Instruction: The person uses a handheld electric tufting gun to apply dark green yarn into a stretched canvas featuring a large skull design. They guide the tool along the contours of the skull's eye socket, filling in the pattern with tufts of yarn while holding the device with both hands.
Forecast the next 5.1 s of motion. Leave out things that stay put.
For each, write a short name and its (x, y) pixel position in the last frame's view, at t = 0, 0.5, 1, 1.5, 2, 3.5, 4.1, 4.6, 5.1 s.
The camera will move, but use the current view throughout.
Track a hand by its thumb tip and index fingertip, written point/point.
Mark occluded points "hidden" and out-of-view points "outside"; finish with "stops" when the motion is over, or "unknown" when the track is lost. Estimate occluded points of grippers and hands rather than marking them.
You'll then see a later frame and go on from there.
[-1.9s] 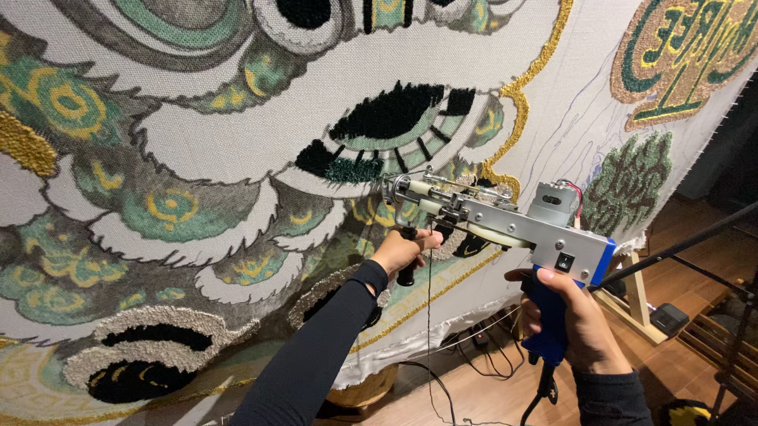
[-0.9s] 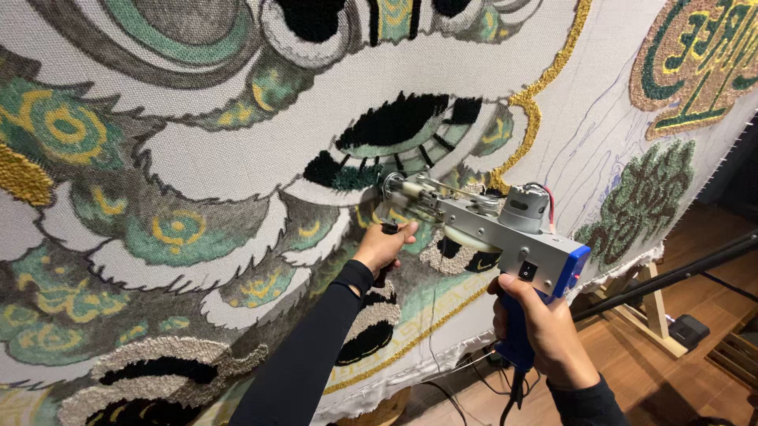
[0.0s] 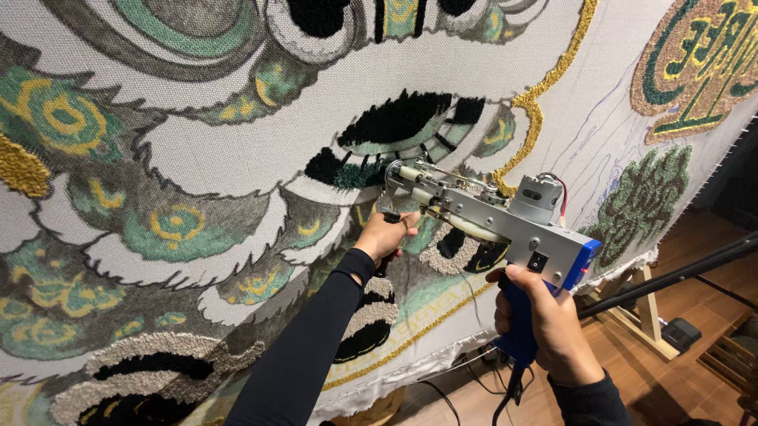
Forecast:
silver and blue tufting gun: (500, 224) (502, 222) (510, 225) (549, 240) (568, 256) (553, 259) (551, 254) (546, 254) (538, 249)
left hand: (417, 213)/(414, 216) (419, 211)/(415, 215) (425, 215)/(422, 216) (457, 240)/(457, 242) (470, 254)/(468, 251) (460, 264)/(456, 265) (458, 263)/(456, 261) (457, 262)/(454, 260) (453, 258)/(448, 253)
right hand: (513, 270)/(495, 284) (517, 268)/(500, 285) (526, 273)/(504, 286) (594, 297)/(554, 303) (616, 318)/(578, 322) (598, 315)/(550, 316) (596, 311)/(548, 312) (591, 307)/(543, 311) (583, 303)/(536, 308)

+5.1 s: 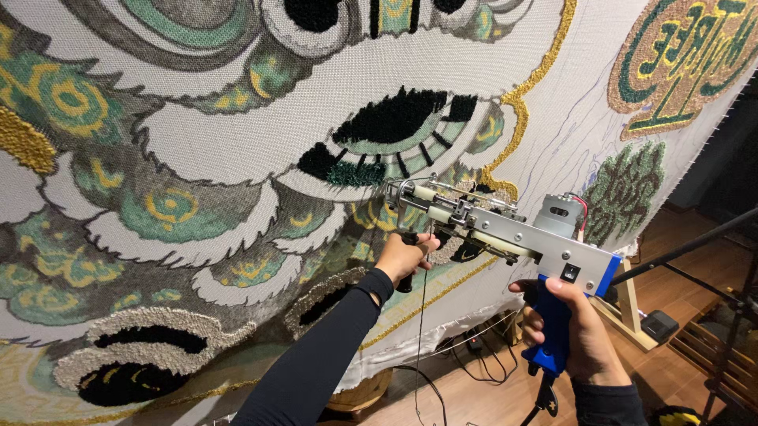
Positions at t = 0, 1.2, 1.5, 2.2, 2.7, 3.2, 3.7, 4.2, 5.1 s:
silver and blue tufting gun: (516, 234) (470, 223) (473, 220) (478, 213) (482, 212) (492, 214) (539, 230) (545, 239) (517, 234)
left hand: (437, 244)/(434, 240) (394, 216)/(387, 224) (395, 211)/(387, 222) (398, 205)/(392, 213) (399, 202)/(395, 211) (415, 209)/(406, 202) (456, 230)/(454, 230) (460, 244)/(460, 242) (443, 241)/(441, 243)
right hand: (554, 282)/(513, 288) (477, 264)/(467, 280) (480, 262)/(466, 276) (485, 254)/(467, 270) (491, 254)/(470, 268) (507, 259)/(493, 278) (575, 284)/(531, 275) (584, 295)/(537, 286) (550, 284)/(510, 280)

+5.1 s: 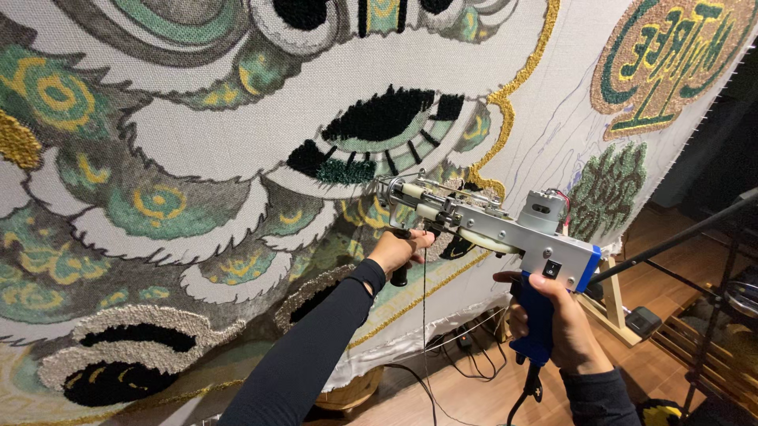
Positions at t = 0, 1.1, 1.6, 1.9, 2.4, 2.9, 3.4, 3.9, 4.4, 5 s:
silver and blue tufting gun: (503, 231) (465, 210) (463, 208) (468, 202) (467, 205) (479, 206) (518, 216) (547, 222) (521, 229) (514, 228)
left hand: (432, 238)/(430, 240) (392, 208)/(390, 214) (391, 204)/(391, 214) (396, 197)/(396, 213) (394, 197)/(395, 211) (408, 204)/(404, 196) (440, 221)/(434, 217) (454, 230)/(450, 231) (438, 243)/(441, 246) (433, 246)/(429, 248)
right hand: (534, 277)/(497, 275) (477, 253)/(470, 264) (475, 250)/(468, 264) (480, 248)/(469, 258) (478, 245)/(468, 258) (495, 249)/(492, 267) (559, 264)/(518, 265) (595, 276)/(546, 274) (561, 278)/(523, 281) (552, 273)/(519, 282)

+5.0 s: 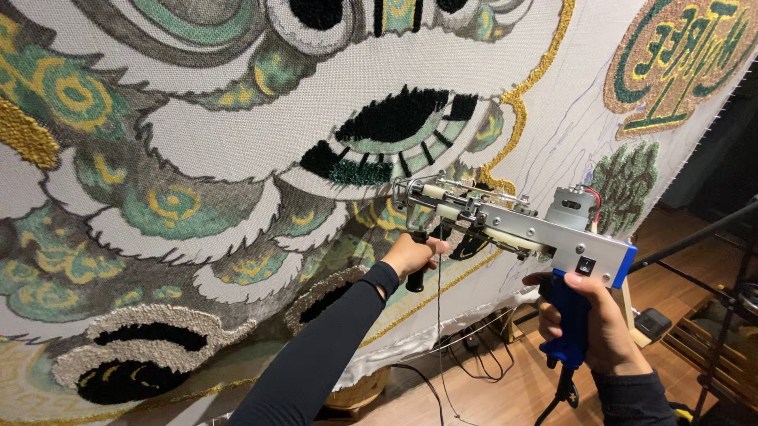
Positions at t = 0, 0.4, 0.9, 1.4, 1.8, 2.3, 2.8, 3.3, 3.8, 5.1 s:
silver and blue tufting gun: (531, 230) (533, 232) (535, 234) (529, 230) (522, 225) (491, 217) (474, 217) (477, 213) (479, 206) (483, 200)
left hand: (447, 246)/(442, 248) (451, 246)/(446, 249) (449, 249)/(449, 247) (448, 245)/(444, 249) (443, 240)/(440, 240) (415, 226)/(412, 232) (392, 217)/(386, 228) (392, 213)/(372, 210) (393, 207)/(387, 220) (395, 200)/(390, 215)
right hand: (572, 276)/(536, 285) (576, 279)/(543, 286) (578, 281)/(543, 289) (569, 276)/(527, 284) (559, 271)/(518, 278) (512, 263)/(500, 273) (487, 260)/(474, 275) (491, 253)/(483, 267) (495, 246)/(475, 262) (500, 240)/(480, 259)

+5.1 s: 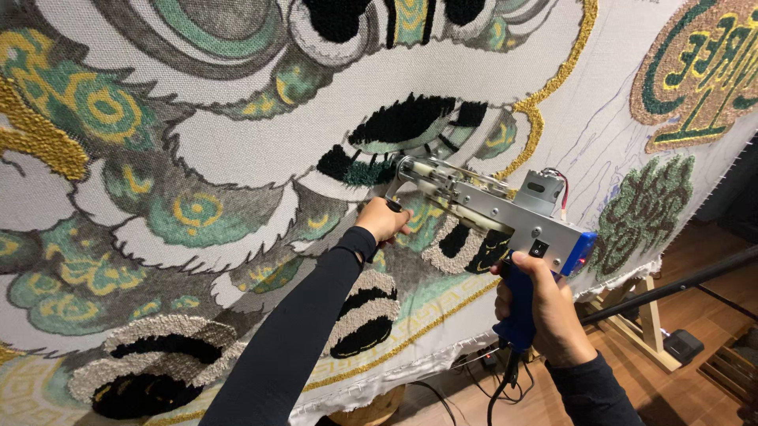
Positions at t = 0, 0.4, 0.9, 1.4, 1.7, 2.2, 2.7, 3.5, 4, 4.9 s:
silver and blue tufting gun: (501, 213) (512, 218) (570, 239) (556, 245) (550, 245) (536, 240) (502, 239) (498, 234) (500, 226) (504, 224)
left hand: (411, 211)/(405, 226) (434, 220)/(422, 223) (472, 248)/(474, 252) (467, 254)/(469, 257) (466, 256)/(464, 263) (459, 246)/(453, 245) (432, 238)/(423, 234) (380, 225)/(371, 221) (378, 219)/(370, 214) (387, 224)/(377, 220)
right hand: (519, 255)/(497, 274) (537, 264)/(519, 283) (621, 293)/(569, 297) (604, 297)/(563, 305) (594, 294)/(559, 304) (578, 287)/(534, 292) (519, 287)/(518, 294) (509, 277)/(498, 289) (511, 270)/(501, 283) (517, 270)/(506, 281)

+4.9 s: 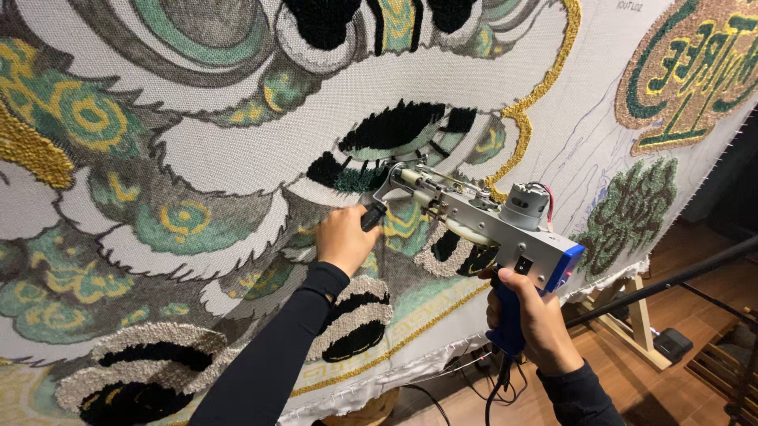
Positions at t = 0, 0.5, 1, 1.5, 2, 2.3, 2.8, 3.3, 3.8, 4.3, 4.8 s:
silver and blue tufting gun: (491, 227) (519, 227) (559, 250) (541, 254) (532, 250) (526, 247) (501, 236) (485, 232) (491, 224) stops
left hand: (377, 228)/(367, 224) (440, 235)/(436, 223) (447, 258)/(441, 268) (438, 266)/(431, 272) (431, 263)/(430, 269) (428, 260)/(423, 264) (421, 246)/(411, 255) (400, 231)/(391, 242) (402, 221)/(394, 234) stops
right hand: (504, 273)/(493, 283) (552, 276)/(523, 285) (602, 305)/(557, 307) (582, 309)/(548, 314) (574, 302)/(541, 309) (565, 297)/(532, 304) (525, 281)/(505, 290) (499, 277)/(488, 292) (505, 268)/(496, 283) stops

